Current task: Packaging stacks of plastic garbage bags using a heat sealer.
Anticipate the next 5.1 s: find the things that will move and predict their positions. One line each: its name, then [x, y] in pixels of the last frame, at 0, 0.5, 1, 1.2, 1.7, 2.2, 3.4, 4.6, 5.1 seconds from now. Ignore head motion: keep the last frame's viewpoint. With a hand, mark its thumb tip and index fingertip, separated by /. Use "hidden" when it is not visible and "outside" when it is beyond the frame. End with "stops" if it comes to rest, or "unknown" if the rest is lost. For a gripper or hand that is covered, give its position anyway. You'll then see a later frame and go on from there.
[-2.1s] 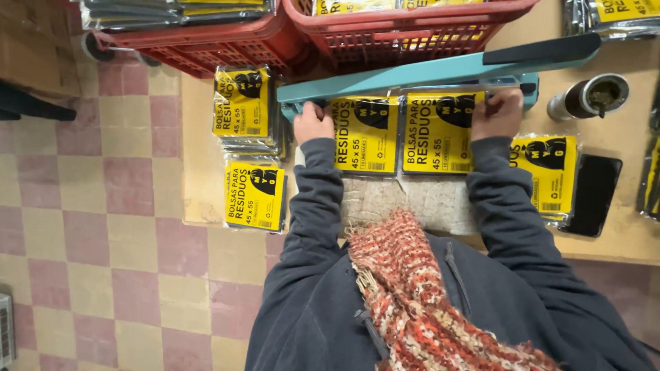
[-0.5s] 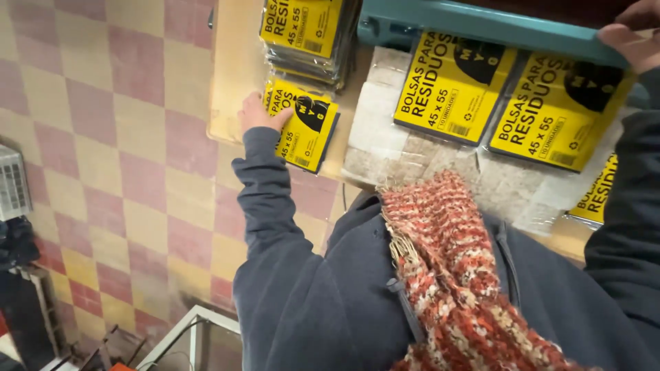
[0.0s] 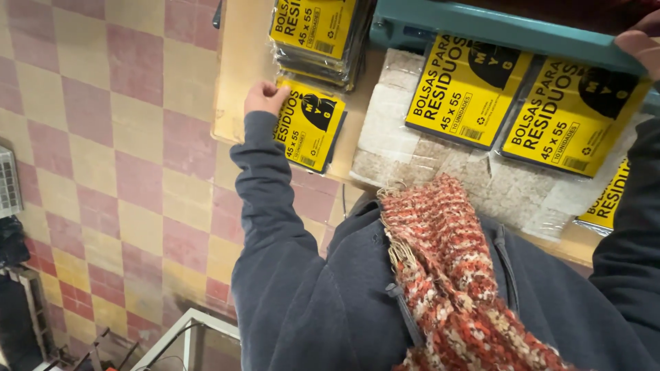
teal heat sealer with lever arm: [522, 22] [531, 17] outside stops
yellow garbage bag pack: [467, 91] [467, 91] [467, 91] [467, 91] [467, 91] [484, 92] hidden hidden hidden
yellow garbage bag pack: [572, 115] [572, 115] [572, 115] [569, 104] [572, 112] [553, 95] outside stops
yellow garbage bag pack: [307, 126] [319, 112] [399, 139] [430, 141] [426, 156] [433, 163] [456, 124] [435, 66] [438, 65]
left hand: [288, 89]/[274, 92] [289, 67]/[286, 67] [403, 71]/[406, 60] [435, 75]/[432, 50] [434, 94]/[436, 69] [452, 107]/[463, 86] [419, 81]/[417, 79] [398, 21]/[388, 30] [401, 24]/[393, 29]

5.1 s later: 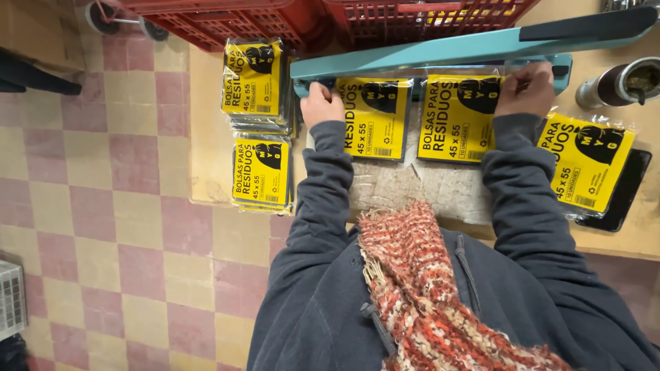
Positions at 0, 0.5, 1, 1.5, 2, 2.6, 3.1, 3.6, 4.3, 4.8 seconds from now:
teal heat sealer with lever arm: [454, 54] [454, 54] [454, 54] [454, 54] [449, 60] [433, 79] [426, 80] [433, 75] [449, 74] [457, 58]
yellow garbage bag pack: [371, 118] [376, 122] [378, 120] [374, 116] [375, 119] [374, 126] [368, 127] [368, 127] [377, 122] [384, 122]
left hand: [331, 92]/[326, 98] [336, 94]/[331, 91] [337, 90]/[336, 83] [334, 89]/[325, 94] [333, 88]/[325, 95] [333, 93]/[324, 99] [269, 140]/[263, 148] [323, 125]/[313, 126] [368, 122]/[339, 107] [356, 125]/[348, 123]
right hand: [516, 77]/[521, 74] [518, 78]/[510, 70] [518, 78]/[509, 71] [514, 77]/[513, 71] [510, 33]/[519, 28] [480, 69]/[495, 61] [483, 69]/[494, 62] [485, 68]/[499, 62] [550, 36]/[543, 48] [488, 111]/[515, 98]

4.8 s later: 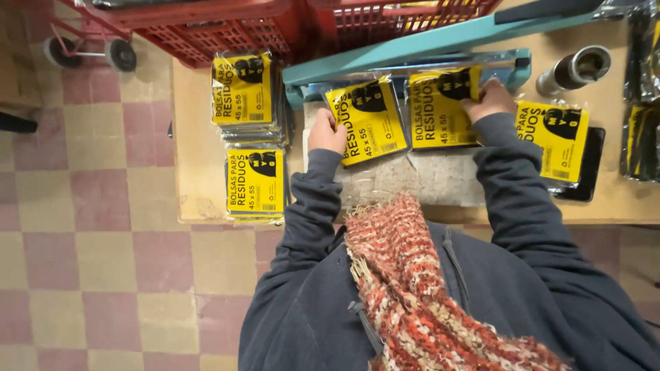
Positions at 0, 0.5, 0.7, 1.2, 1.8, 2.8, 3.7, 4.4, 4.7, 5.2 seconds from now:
yellow garbage bag pack: [367, 121] [362, 132] [412, 130] hidden hidden hidden hidden hidden hidden hidden
yellow garbage bag pack: [444, 107] [387, 127] [426, 128] [528, 109] [436, 122] hidden hidden hidden hidden hidden
stack of yellow garbage bag packs: [547, 151] [547, 151] [547, 151] [547, 151] [417, 133] [436, 130] [488, 129] [483, 137] [460, 160] [472, 153]
left hand: [340, 127]/[332, 125] [357, 130]/[346, 118] [390, 127]/[384, 104] [485, 135]/[473, 103] [420, 95]/[380, 97] [433, 131]/[426, 104] [452, 142]/[469, 84] [445, 137]/[473, 126] [444, 151]/[465, 145] [465, 124]/[466, 107]
right hand: [463, 103]/[485, 90] [406, 120]/[418, 108] [447, 130]/[471, 103] [537, 117]/[552, 105] [445, 137]/[464, 123] [461, 141]/[465, 121] [540, 137]/[519, 119] [618, 199]/[610, 107] [500, 174]/[518, 131] [500, 162]/[487, 146]

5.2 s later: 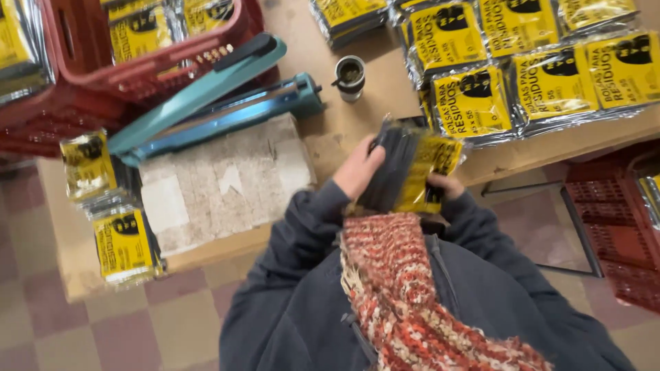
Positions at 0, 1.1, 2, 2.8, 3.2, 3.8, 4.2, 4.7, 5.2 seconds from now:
stack of yellow garbage bag packs: [410, 170] [445, 163] [474, 176] [443, 196] [469, 173] [641, 15] [608, 7] outside hidden
left hand: [381, 154]/[379, 138] [414, 163]/[417, 139] [461, 184]/[446, 138] [420, 185]/[405, 147] [435, 160]/[436, 134] [614, 72]/[624, 68] [596, 52]/[606, 52] [620, 35]/[627, 42] [431, 176]/[437, 192]

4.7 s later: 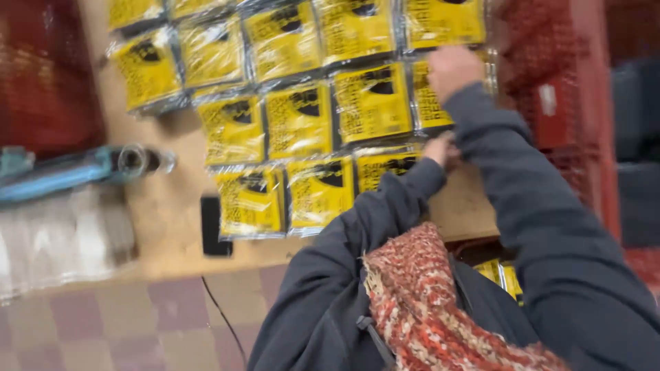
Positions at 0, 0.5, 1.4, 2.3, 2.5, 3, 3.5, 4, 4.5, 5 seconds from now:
yellow garbage bag pack: outside outside outside outside outside [15, 296] [118, 195] [112, 180] [122, 188] [145, 170]
yellow garbage bag pack: hidden hidden hidden hidden hidden hidden [205, 169] [220, 156] stops
left hand: [448, 133]/[453, 138] [288, 239]/[292, 254] [75, 201]/[81, 206] [52, 205]/[42, 188] [39, 237]/[12, 218] [87, 229]/[99, 215] [108, 151]/[112, 150] [110, 157]/[99, 153] [181, 187]/[143, 157] [124, 151]/[114, 154]
right hand: [429, 70]/[431, 65] [294, 228]/[291, 220] [216, 243]/[210, 240] [92, 212]/[111, 193] [88, 224]/[86, 205] [196, 215]/[192, 207] [221, 127]/[219, 125] [247, 113]/[250, 113] [176, 181]/[163, 149] [180, 172]/[171, 149]

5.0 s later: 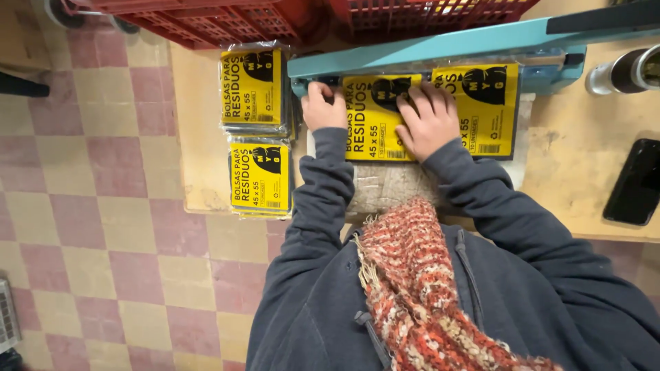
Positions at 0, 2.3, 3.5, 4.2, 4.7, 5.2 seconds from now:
teal heat sealer with lever arm: [449, 52] hidden [406, 61] [419, 52] [455, 51] [450, 51]
yellow garbage bag pack: [382, 117] [364, 120] [373, 110] [373, 110] [373, 110] [395, 113]
yellow garbage bag pack: [476, 111] [458, 118] [463, 108] [463, 108] [463, 108] [478, 106]
yellow garbage bag packs held together: [252, 87] [252, 87] [247, 85] [253, 101] [398, 180] [403, 187]
left hand: [336, 91]/[327, 93] [440, 171]/[440, 120] [224, 94]/[210, 102] [230, 133]/[208, 125] [375, 166]/[373, 149] [385, 165]/[384, 149]

